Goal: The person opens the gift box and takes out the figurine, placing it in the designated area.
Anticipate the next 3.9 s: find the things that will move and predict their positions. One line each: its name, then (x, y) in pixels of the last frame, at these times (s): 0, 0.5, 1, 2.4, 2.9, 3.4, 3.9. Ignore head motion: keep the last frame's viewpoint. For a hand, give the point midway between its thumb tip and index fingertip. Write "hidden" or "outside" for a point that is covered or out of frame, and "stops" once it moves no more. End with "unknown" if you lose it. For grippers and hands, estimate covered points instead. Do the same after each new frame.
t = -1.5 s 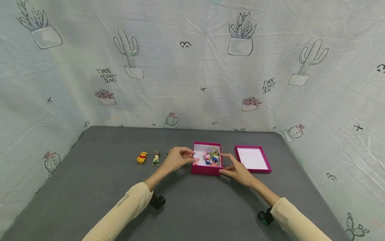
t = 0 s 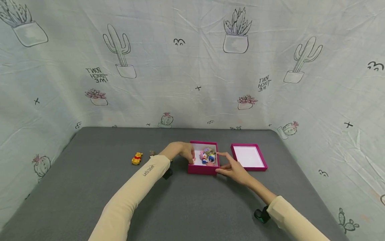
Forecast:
pink Piglet figurine: (194, 160) (194, 161) (194, 160) (199, 155) (200, 152) (196, 152) (187, 154)
left hand: (190, 163) (189, 162) (189, 163) (197, 156) (198, 154) (195, 153) (187, 154)

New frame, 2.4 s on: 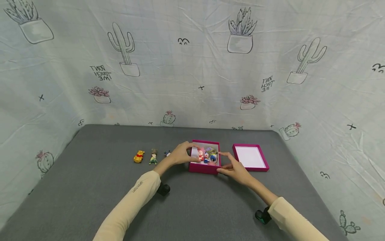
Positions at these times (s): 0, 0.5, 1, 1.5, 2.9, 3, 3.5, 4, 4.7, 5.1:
pink Piglet figurine: (201, 155) (202, 151) (197, 151) (189, 153) (155, 152) (152, 151) (140, 150) (125, 149) (121, 153) (124, 155)
left hand: (198, 156) (200, 154) (197, 152) (189, 153) (154, 152) (151, 152) (138, 150) (123, 150) (120, 154) (122, 157)

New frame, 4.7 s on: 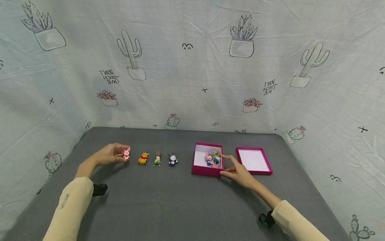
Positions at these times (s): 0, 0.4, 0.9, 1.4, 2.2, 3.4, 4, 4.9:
left hand: (125, 155) (127, 158) (127, 160) (125, 158) (124, 157) (145, 146) (163, 146) (194, 145)

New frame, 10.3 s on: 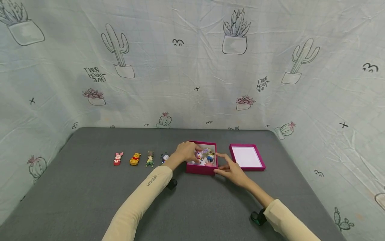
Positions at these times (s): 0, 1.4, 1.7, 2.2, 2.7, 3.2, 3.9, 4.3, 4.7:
pink, white and blue Hello Kitty figurine: (199, 156) (198, 144) (193, 143) (188, 145) (181, 150) (168, 162) (165, 174) (165, 178) (164, 179)
left hand: (200, 157) (197, 145) (192, 144) (187, 147) (179, 152) (167, 164) (163, 176) (163, 180) (163, 181)

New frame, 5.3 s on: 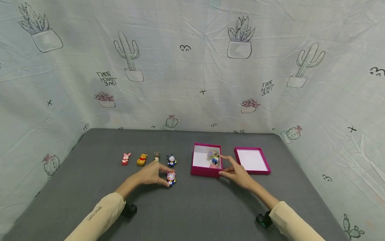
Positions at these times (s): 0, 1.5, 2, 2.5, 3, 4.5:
left hand: (170, 181) (171, 180) (171, 181) (170, 181) (169, 181) (163, 165)

